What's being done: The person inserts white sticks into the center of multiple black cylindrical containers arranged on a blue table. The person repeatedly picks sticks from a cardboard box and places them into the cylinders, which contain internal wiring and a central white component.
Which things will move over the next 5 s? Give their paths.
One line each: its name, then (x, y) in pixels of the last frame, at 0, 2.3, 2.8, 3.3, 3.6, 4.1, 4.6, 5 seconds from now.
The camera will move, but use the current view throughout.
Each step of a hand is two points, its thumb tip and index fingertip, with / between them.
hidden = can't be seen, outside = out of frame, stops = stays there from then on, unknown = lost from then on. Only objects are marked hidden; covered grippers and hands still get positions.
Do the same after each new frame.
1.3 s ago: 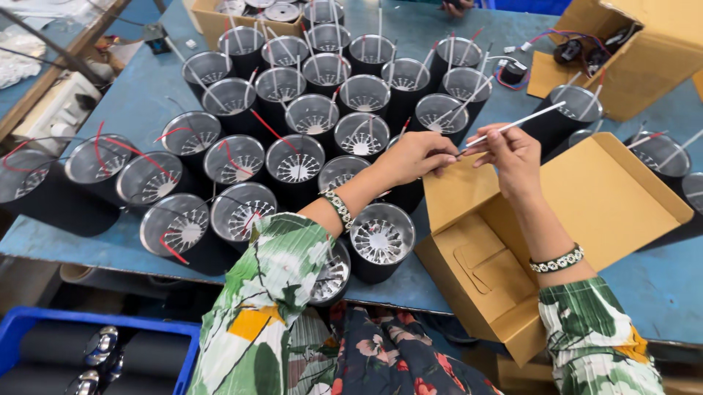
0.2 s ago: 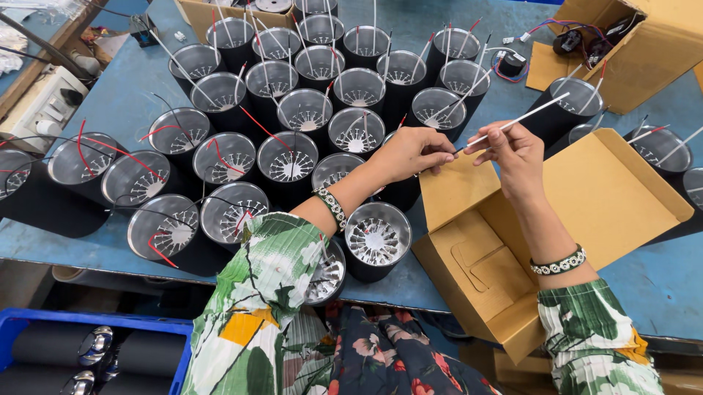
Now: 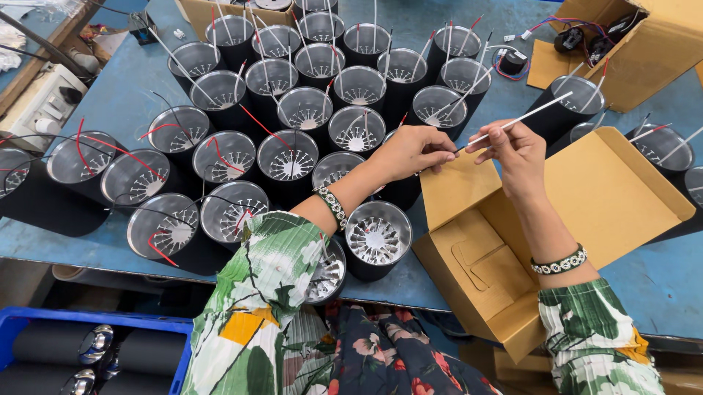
white sleeve stick: (516, 121) hidden hidden hidden hidden (461, 132) (454, 133) (438, 126)
right hand: (493, 128)/(483, 131) (335, 217)/(333, 212) (332, 224)/(330, 216) (365, 213)/(358, 199) (452, 154)/(457, 131) (479, 129)/(477, 122) (477, 132)/(478, 125) (478, 131)/(477, 127)

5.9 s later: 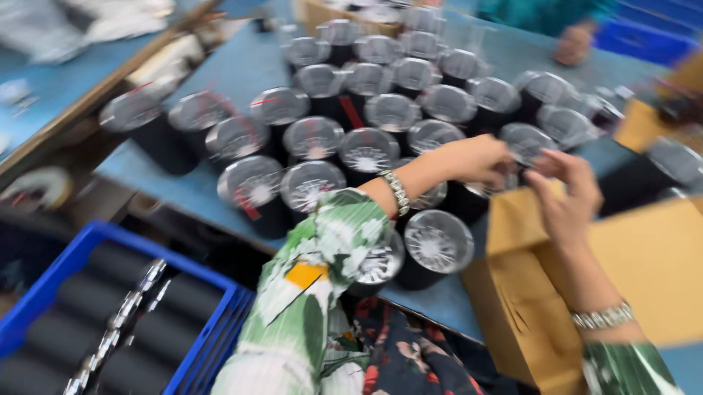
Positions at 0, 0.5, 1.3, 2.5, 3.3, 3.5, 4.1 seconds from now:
left hand: (499, 181)/(508, 169) (270, 256)/(292, 231) (330, 292)/(315, 275) (288, 273)/(285, 268) (382, 289)/(384, 280) (389, 294)/(388, 279) (387, 301)/(384, 288)
right hand: (530, 172)/(545, 158) (478, 222)/(480, 213) (439, 335)/(434, 322) (435, 292)/(432, 290) (544, 348)/(558, 330) (541, 341)/(550, 340) (537, 360)/(540, 335)

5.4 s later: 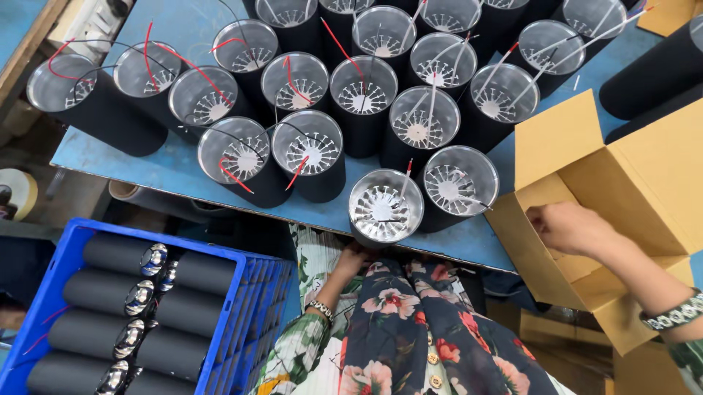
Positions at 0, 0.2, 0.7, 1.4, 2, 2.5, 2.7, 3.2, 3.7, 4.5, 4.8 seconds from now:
white sleeve stick: hidden (546, 204) (635, 128) outside (441, 4) (438, 2) (438, 2) (429, 6) (413, 27) (375, 39) (379, 41)
white sleeve stick: hidden (549, 207) (639, 130) outside (446, 5) (443, 6) (443, 6) (435, 5) (426, 27) (378, 36) (392, 40)
left hand: (369, 251)/(372, 238) (357, 258)/(360, 252) (270, 114)/(290, 114) (366, 82)/(375, 71) (368, 85)/(376, 73) (367, 85)/(375, 72) (368, 85)/(376, 73) (368, 84)/(375, 73) (368, 80)/(366, 72) (372, 83)/(372, 66) (371, 80)/(375, 62)
right hand: (541, 235)/(536, 228) (552, 224)/(559, 214) (607, 133)/(604, 132) (445, 8)/(437, 9) (427, 22)/(417, 20) (423, 23)/(414, 21) (421, 24)/(412, 21) (411, 32)/(405, 28) (397, 51)/(397, 43) (384, 77)/(387, 70) (382, 76)/(384, 69)

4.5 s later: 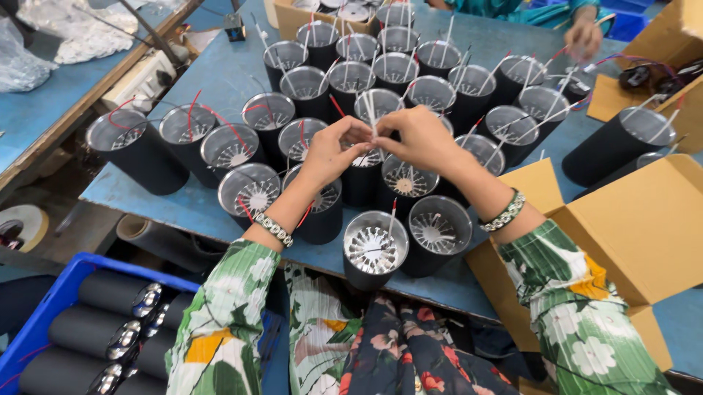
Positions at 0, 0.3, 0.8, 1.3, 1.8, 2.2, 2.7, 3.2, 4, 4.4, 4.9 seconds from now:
white sleeve stick: (371, 113) (374, 114) (370, 125) (365, 110) (389, 101) (395, 98) (424, 108) (422, 108) (409, 114) (424, 108) (401, 116)
white sleeve stick: (372, 111) (384, 115) (451, 90) (564, 192) (561, 204) (532, 149) (424, 101) (424, 109) (402, 124) (413, 120) (393, 128)
left hand: (368, 145)/(369, 132) (367, 143)/(371, 129) (367, 138)/(363, 133) (364, 124)/(360, 122) (371, 132)/(367, 135) (374, 135)/(374, 137) (387, 142)/(391, 141) (380, 160)/(385, 151) (382, 155)/(376, 138) (374, 157)/(372, 151) (375, 155)/(374, 136)
right hand: (376, 141)/(379, 136) (374, 140)/(377, 135) (432, 110)/(430, 109) (542, 203)/(537, 201) (540, 216)/(535, 210) (523, 174)/(512, 181) (396, 130)/(391, 123) (400, 130)/(401, 125) (390, 142)/(394, 130) (394, 138)/(394, 133) (379, 147)/(392, 141)

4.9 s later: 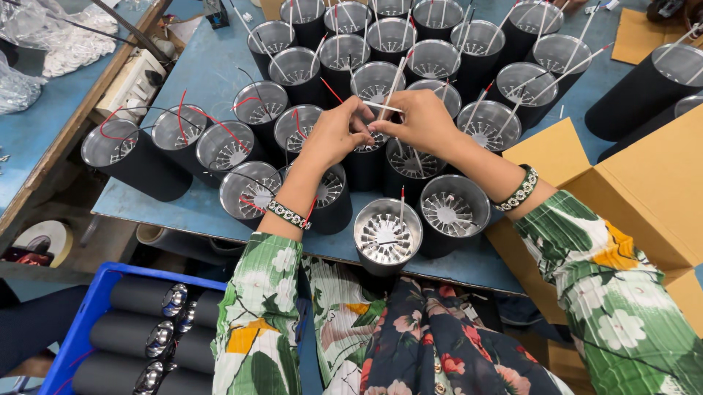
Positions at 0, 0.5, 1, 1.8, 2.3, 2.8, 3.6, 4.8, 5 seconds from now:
white sleeve stick: (391, 92) (395, 93) (378, 101) (375, 109) (380, 110) (378, 111) (352, 107) (375, 116) (364, 115)
white sleeve stick: (384, 106) (413, 72) (377, 96) (368, 108) (483, 81) (582, 140) (551, 146) (552, 156) (553, 156)
left hand: (369, 138)/(366, 118) (367, 139)/(364, 120) (366, 140)/(364, 119) (372, 143)/(364, 136) (371, 151)/(359, 145) (364, 140)/(357, 139) (367, 145)/(358, 133) (367, 146)/(351, 133) (369, 146)/(351, 134)
right hand: (372, 129)/(386, 120) (387, 104)/(385, 97) (364, 120)/(387, 111) (366, 132)/(380, 120) (439, 102)/(448, 84) (541, 154)/(542, 138) (545, 157)/(521, 164) (530, 170)/(518, 170) (530, 171)/(519, 171)

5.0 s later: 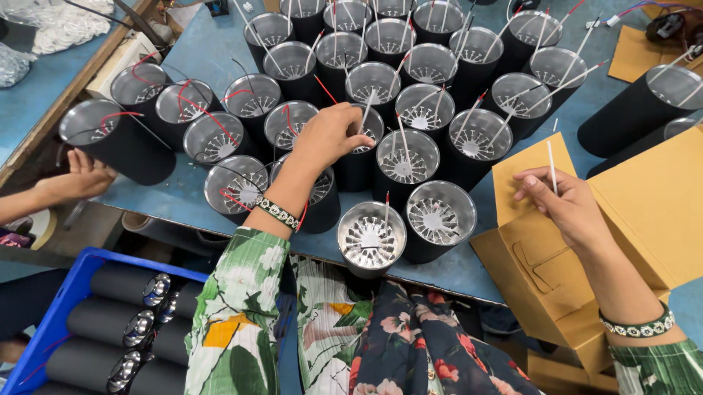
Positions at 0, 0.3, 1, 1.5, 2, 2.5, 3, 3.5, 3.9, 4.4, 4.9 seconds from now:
white sleeve stick: (366, 114) (381, 117) (366, 120) (359, 115) (368, 123) (369, 123) (355, 120) (361, 126) (367, 115) (365, 123) (363, 123)
white sleeve stick: (551, 167) (554, 169) (561, 165) (568, 157) (582, 165) (568, 159) (577, 162) (582, 166) (579, 171) (573, 169) (568, 170)
left hand: (369, 146)/(352, 133) (366, 140)/(379, 123) (361, 138)/(355, 131) (364, 140)/(364, 128) (361, 142)/(356, 138) (365, 146)/(347, 136) (357, 136)/(354, 132) (364, 144)/(343, 135) (366, 136)/(360, 125) (364, 132)/(361, 127) (367, 132)/(350, 123)
right hand: (529, 180)/(517, 179) (530, 181)/(519, 180) (535, 178)/(526, 167) (553, 169)/(538, 158) (596, 163)/(560, 155) (564, 165)/(555, 160) (575, 164)/(564, 158) (571, 166)/(569, 163) (566, 171)/(566, 163) (563, 168)/(561, 166) (558, 169)/(556, 167)

